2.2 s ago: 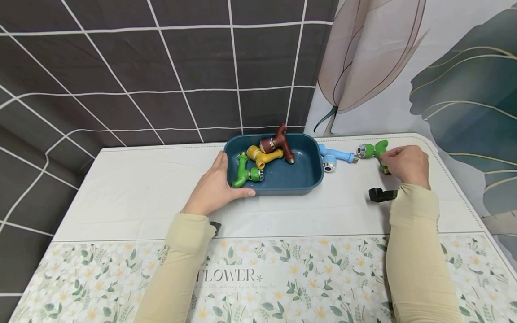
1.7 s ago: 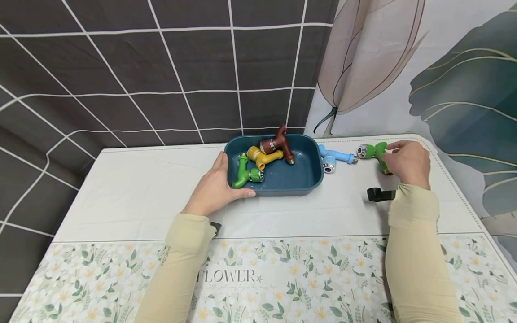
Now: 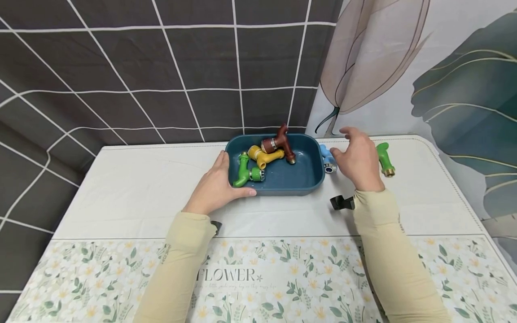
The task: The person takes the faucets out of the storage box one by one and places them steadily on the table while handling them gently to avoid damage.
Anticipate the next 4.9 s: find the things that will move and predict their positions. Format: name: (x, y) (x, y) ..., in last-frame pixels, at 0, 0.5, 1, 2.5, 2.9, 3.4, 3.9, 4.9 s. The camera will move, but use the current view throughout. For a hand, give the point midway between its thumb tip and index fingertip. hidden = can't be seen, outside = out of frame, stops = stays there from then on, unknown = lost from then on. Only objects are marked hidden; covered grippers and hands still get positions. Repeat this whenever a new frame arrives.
brown faucet: (280, 143) (280, 143) (280, 143) (280, 143) (278, 142) (279, 142) (280, 144) (294, 134)
right hand: (343, 138) (328, 141) (313, 146) (293, 143) (289, 149) (292, 147) (291, 154) (303, 143)

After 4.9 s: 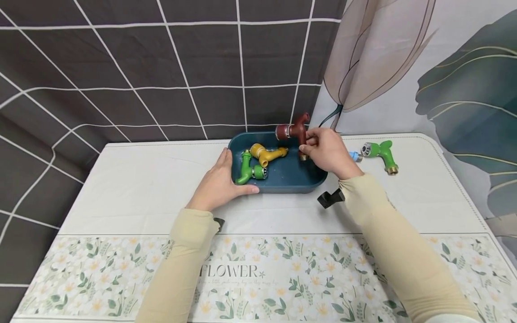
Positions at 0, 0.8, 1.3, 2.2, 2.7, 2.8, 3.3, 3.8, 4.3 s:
brown faucet: (296, 132) (318, 131) (335, 131) (358, 139) (358, 149) (358, 151) (358, 159) (351, 170) (349, 173)
right hand: (306, 141) (326, 142) (343, 143) (364, 154) (365, 164) (366, 168) (367, 174) (362, 184) (359, 186)

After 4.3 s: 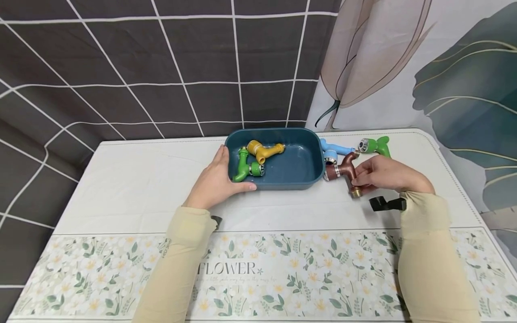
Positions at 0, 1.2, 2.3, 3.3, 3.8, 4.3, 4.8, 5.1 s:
right hand: (357, 182) (355, 181) (355, 178) (354, 178) (355, 179) (354, 170) (358, 156) (357, 151)

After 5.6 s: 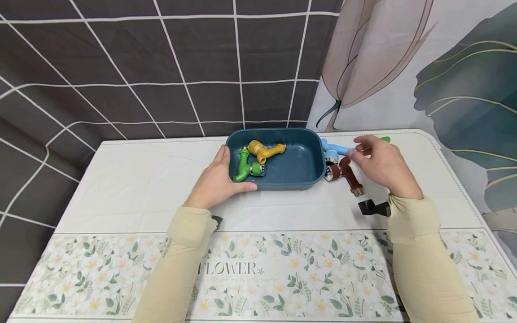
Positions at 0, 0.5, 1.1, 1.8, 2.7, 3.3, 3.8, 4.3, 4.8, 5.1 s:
right hand: (356, 145) (345, 146) (327, 144) (298, 147) (282, 141) (270, 145) (260, 150) (257, 158) stops

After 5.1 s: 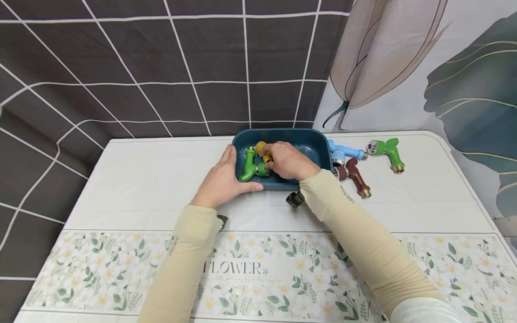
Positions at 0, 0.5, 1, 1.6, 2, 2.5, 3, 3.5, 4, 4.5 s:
yellow faucet: (263, 151) (263, 151) (263, 151) (263, 150) (265, 148) (266, 146) (269, 145) (273, 144) (281, 144) (286, 145)
right hand: (265, 160) (264, 160) (262, 157) (264, 156) (265, 154) (266, 152) (269, 153) (274, 153) (281, 153) (289, 155)

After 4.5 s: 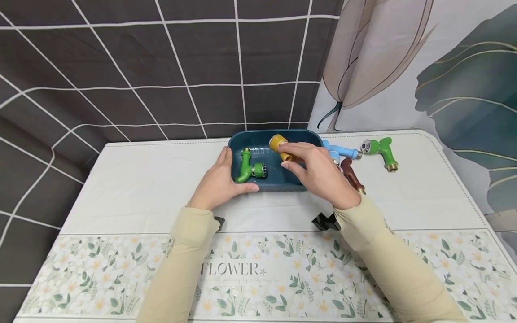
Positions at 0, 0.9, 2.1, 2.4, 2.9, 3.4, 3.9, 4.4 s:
yellow faucet: (280, 146) (292, 144) (321, 149) (329, 152) (341, 152) (351, 151) (359, 154) (366, 157)
right hand: (283, 156) (295, 158) (325, 161) (333, 162) (344, 163) (354, 160) (363, 161) (369, 162)

